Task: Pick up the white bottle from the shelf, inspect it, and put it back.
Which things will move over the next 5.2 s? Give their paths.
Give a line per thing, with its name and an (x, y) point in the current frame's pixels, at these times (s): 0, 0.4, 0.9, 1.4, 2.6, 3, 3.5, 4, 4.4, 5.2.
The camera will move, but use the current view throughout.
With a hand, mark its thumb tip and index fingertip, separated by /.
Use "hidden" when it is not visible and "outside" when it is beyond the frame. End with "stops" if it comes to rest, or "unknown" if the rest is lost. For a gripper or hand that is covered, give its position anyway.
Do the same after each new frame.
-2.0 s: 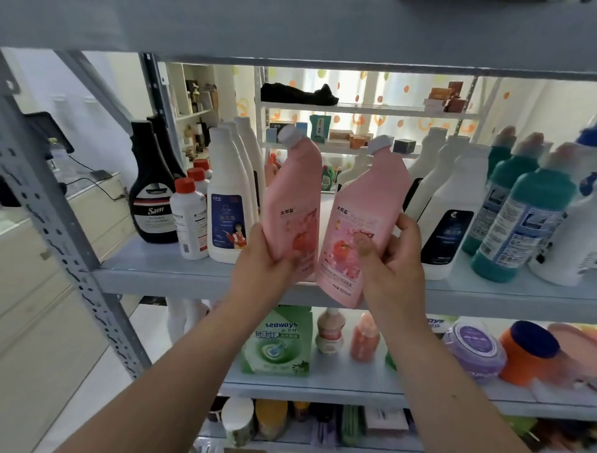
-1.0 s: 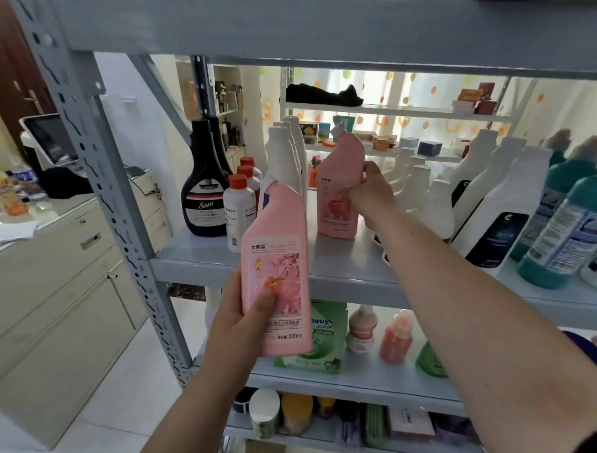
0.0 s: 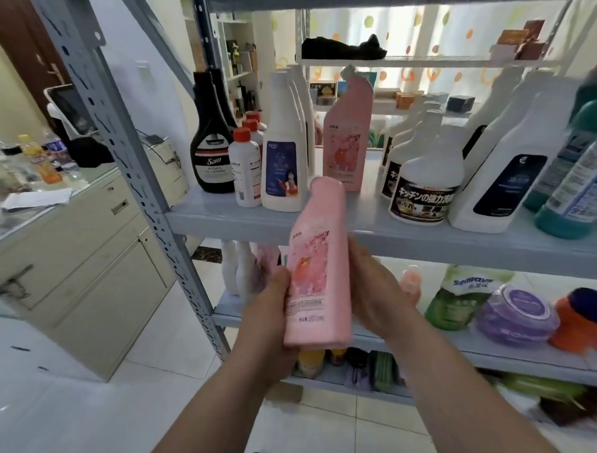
pink angled-neck cleaner bottle: (318, 266) (361, 328) (341, 312) (318, 308) (266, 293) (304, 276) (303, 268) (332, 218) (352, 161) (343, 154)
left hand: (297, 265)/(318, 275) (335, 322)/(370, 342) (316, 318)/(337, 342) (283, 313)/(302, 307) (251, 298)/(285, 308) (261, 332)/(280, 299) (279, 312)/(285, 291) (303, 262)/(301, 235) (308, 234)/(305, 200) (305, 270)/(305, 232)
right hand: (336, 237)/(315, 246) (360, 338)/(361, 291) (351, 297)/(332, 290) (334, 274)/(293, 271) (252, 309)/(266, 270) (315, 277)/(297, 275) (306, 279)/(320, 257) (324, 240)/(344, 206) (342, 187)/(364, 159) (343, 178)/(356, 147)

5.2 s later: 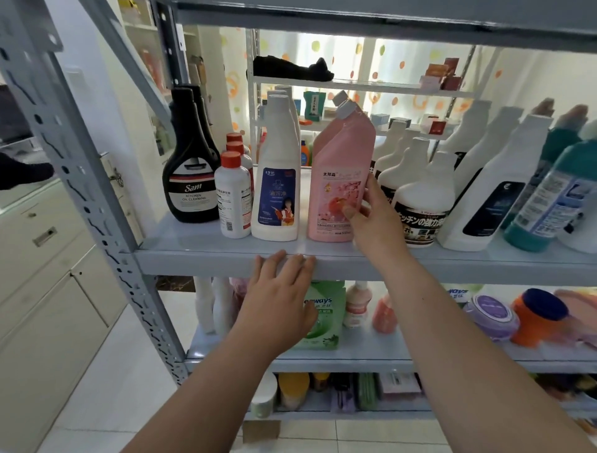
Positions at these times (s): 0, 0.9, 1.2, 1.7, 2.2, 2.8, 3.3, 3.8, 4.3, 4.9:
white kitchen cleaner bottle with black label: (424, 204) (416, 205) (407, 205) (419, 255) (435, 376) (448, 387) (529, 412) (533, 413) (576, 446) (576, 409)
left hand: (312, 305)/(305, 262) (427, 237)/(401, 189) (429, 228)/(393, 198) (455, 272)/(411, 242) (427, 360)/(415, 367) (442, 362)/(436, 371) (566, 411)/(528, 415) (534, 424)/(548, 413) outside (573, 444)/outside
right hand: (343, 204)/(353, 172) (445, 292)/(436, 270) (458, 290)/(448, 268) (471, 305)/(462, 289) (487, 380)/(417, 345) (500, 373)/(469, 356) (590, 390)/(514, 376) (588, 389)/(544, 366) outside outside/(551, 374)

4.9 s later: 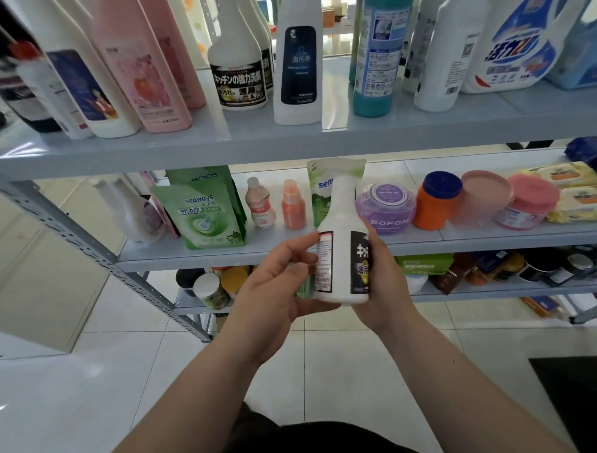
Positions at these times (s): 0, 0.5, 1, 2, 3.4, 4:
white kitchen cleaner bottle with black label: (342, 248) (243, 172) (187, 85) (195, 73) (197, 78) (197, 78)
white kitchen cleaner bottle with black label: (236, 64) (236, 64) (236, 64) (243, 73) (273, 175) (305, 243)
left hand: (302, 265)/(325, 240) (245, 197)/(216, 167) (203, 113)/(160, 60) (210, 124)/(194, 71) (221, 143)/(252, 164) (286, 219)/(319, 227)
right hand: (364, 225)/(336, 223) (248, 152)/(257, 117) (194, 76)/(182, 27) (216, 19)/outside (265, 111)/(259, 125) (307, 200)/(302, 197)

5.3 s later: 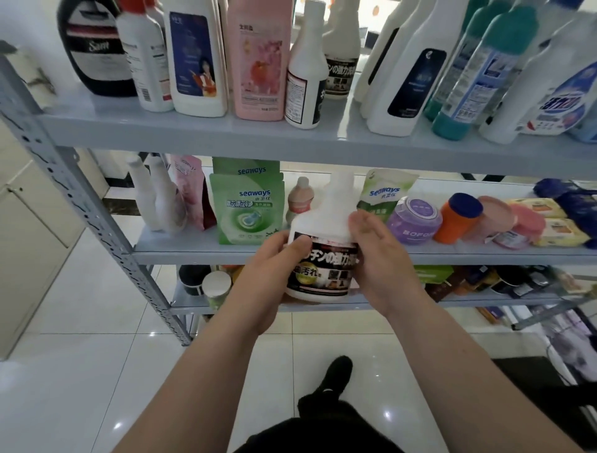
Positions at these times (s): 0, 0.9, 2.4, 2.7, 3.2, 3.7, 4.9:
white kitchen cleaner bottle with black label: (323, 243) (302, 203) (292, 81) (282, 83) (278, 111) (292, 122) (362, 86)
white kitchen cleaner bottle with black label: (341, 54) (341, 54) (337, 51) (342, 67) (341, 74) (382, 77) (463, 131)
left hand: (305, 237)/(312, 235) (252, 211)/(274, 210) (306, 110)/(280, 48) (298, 101)/(266, 52) (282, 105)/(266, 92) (303, 117)/(267, 92) (375, 135)/(367, 102)
right hand: (351, 214)/(338, 207) (322, 183)/(300, 182) (345, 17)/outside (346, 10)/(361, 6) (342, 26)/(354, 30) (387, 23)/(403, 27) (477, 84)/(474, 93)

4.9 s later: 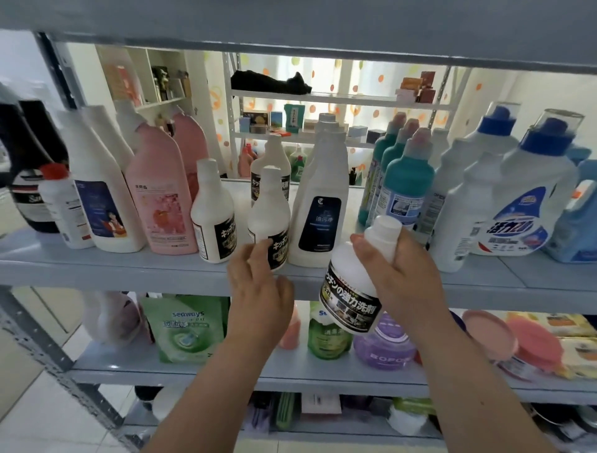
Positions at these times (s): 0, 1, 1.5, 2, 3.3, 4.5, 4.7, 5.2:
white kitchen cleaner bottle with black label: (269, 222) (277, 196) stops
white kitchen cleaner bottle with black label: (359, 280) (286, 346) (211, 395) (165, 414) (131, 402) (171, 370) (170, 379) (167, 372)
left hand: (274, 276)/(265, 242) (255, 331)/(262, 334) (186, 358)/(231, 394) (96, 406)/(158, 414) (93, 414)/(128, 391) (81, 407)/(111, 378) (90, 413)/(116, 379) (130, 390)/(140, 379)
right hand: (357, 237)/(362, 242) (288, 290)/(284, 290) (213, 329)/(190, 337) (183, 336)/(177, 344) (133, 342)/(154, 329) (213, 354)/(159, 361) (214, 362)/(136, 375) (150, 369)/(196, 336)

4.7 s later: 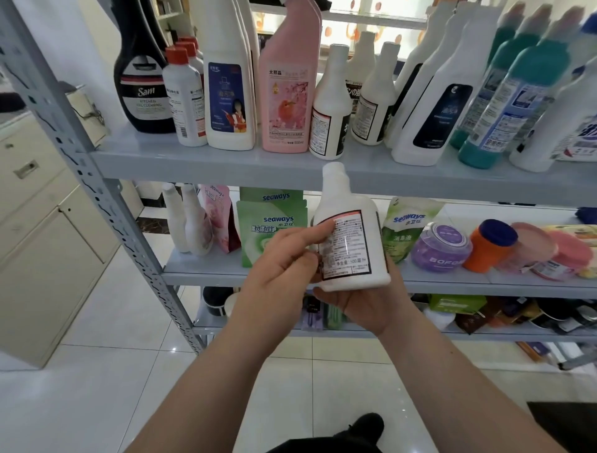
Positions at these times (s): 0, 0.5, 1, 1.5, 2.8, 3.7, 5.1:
white kitchen cleaner bottle with black label: (349, 235) (330, 236) (337, 190) (391, 117) (376, 99) stops
white kitchen cleaner bottle with black label: (358, 71) (358, 71) (358, 71) (358, 71) (355, 71) (353, 53) (328, 167)
left hand: (307, 251)/(331, 223) (310, 247)/(310, 242) (333, 222)/(312, 194) (384, 162)/(376, 125) (350, 143)/(367, 106) (352, 155)/(375, 107) (337, 194)/(307, 181)
right hand: (366, 232)/(320, 233) (338, 224)/(343, 212) (352, 195)/(344, 158) (394, 67)/(399, 65) (383, 18)/outside (366, 34)/(368, 5) (351, 95)/(335, 106)

